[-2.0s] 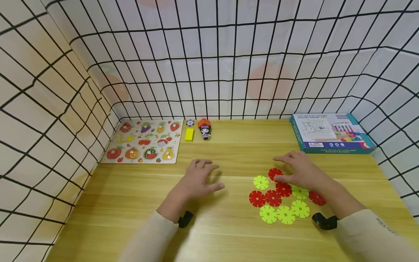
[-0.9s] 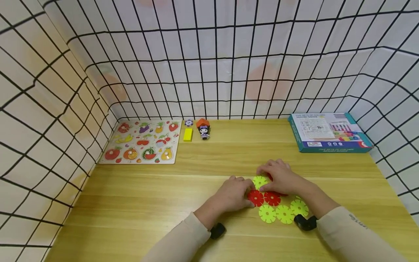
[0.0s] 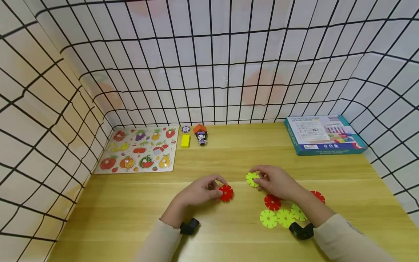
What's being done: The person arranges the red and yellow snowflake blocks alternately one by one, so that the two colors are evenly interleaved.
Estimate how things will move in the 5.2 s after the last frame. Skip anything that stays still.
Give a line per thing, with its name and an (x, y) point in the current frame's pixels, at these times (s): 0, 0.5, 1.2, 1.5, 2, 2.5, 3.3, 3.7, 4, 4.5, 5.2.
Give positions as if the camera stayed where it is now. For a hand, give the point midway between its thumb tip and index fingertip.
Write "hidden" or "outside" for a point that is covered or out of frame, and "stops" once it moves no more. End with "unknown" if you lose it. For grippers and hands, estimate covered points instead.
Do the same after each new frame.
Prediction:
red snowflake block: (225, 193) (187, 187) (155, 190) (155, 190) (154, 190) (154, 188) (153, 192) hidden hidden hidden hidden
yellow snowflake block: (253, 179) (222, 183) (180, 191) (175, 191) (171, 187) stops
left hand: (227, 188) (188, 182) (159, 186) (157, 189) (156, 188) (156, 186) (173, 182) (177, 188) stops
right hand: (254, 177) (223, 181) (183, 188) (178, 188) (176, 187) (177, 186) (187, 190) (231, 180) (270, 173) (274, 177) (272, 173)

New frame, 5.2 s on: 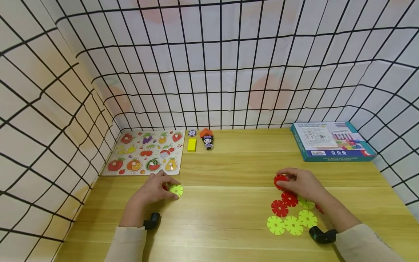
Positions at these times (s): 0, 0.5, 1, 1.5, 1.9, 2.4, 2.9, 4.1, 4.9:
red snowflake block: (282, 182) (255, 177) (219, 184) (198, 193) (192, 193) stops
yellow snowflake block: (276, 225) (276, 225) (276, 225) (276, 225) (276, 225) (276, 225) (276, 225) (277, 224) (256, 220)
left hand: (182, 191) (182, 191) (183, 191) (183, 191) (183, 191) (183, 191) (185, 191) (195, 191) (195, 190)
right hand: (279, 179) (255, 173) (220, 181) (199, 190) (196, 190) (195, 188) (205, 195) (277, 225) (257, 218)

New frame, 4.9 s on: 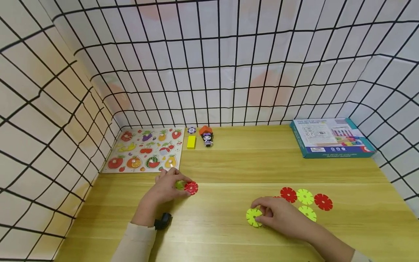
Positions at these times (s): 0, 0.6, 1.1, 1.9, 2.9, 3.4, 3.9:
yellow snowflake block: (255, 217) (215, 189) (207, 186) stops
left hand: (194, 188) (195, 187) (194, 187) (195, 188) (212, 188) stops
right hand: (255, 215) (217, 186) (210, 185) (213, 185) (275, 202) stops

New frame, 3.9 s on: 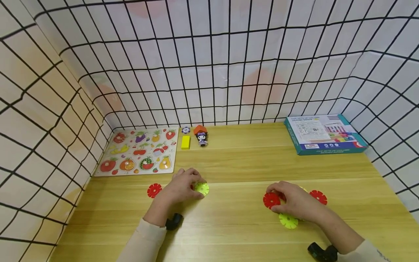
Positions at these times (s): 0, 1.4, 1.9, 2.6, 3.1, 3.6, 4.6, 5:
red snowflake block: (272, 200) (219, 186) stops
yellow snowflake block: (300, 194) (300, 194) (300, 194) (300, 194) (300, 194) (300, 194) (298, 184) (259, 186)
left hand: (208, 189) (208, 189) (208, 189) (208, 190) (218, 189) stops
right hand: (270, 202) (220, 186) (220, 187) (242, 182) (293, 187) (302, 192) (297, 180) (262, 181)

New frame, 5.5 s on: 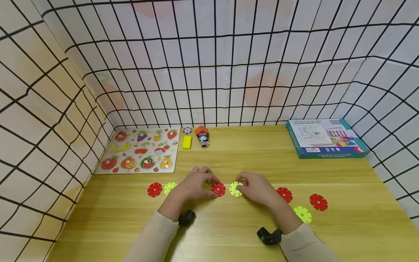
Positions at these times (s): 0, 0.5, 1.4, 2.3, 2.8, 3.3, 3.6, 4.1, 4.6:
red snowflake block: (285, 194) (285, 194) (285, 194) (284, 194) (276, 192) (253, 189) stops
left hand: (222, 189) (221, 189) (233, 188) (239, 189) (238, 190) (238, 189) (239, 189) (239, 190) (245, 188)
right hand: (238, 185) (238, 185) (275, 184) (285, 193) (278, 188) (256, 185) (255, 184) (258, 185) (287, 209)

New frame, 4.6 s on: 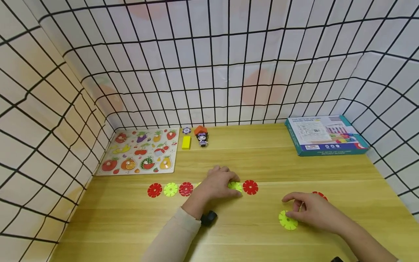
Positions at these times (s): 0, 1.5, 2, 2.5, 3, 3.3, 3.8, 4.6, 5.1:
yellow snowflake block: (288, 220) (284, 204) (269, 187) stops
red snowflake block: (320, 196) (320, 196) (320, 196) (320, 196) (320, 196) (319, 198) (320, 199) (285, 188) (285, 189)
left hand: (244, 187) (254, 188) (254, 188) (254, 188) (264, 187) (270, 187) stops
right hand: (286, 208) (286, 199) (270, 183) (272, 182) (310, 189) (317, 195) (318, 196) (287, 184) (288, 184)

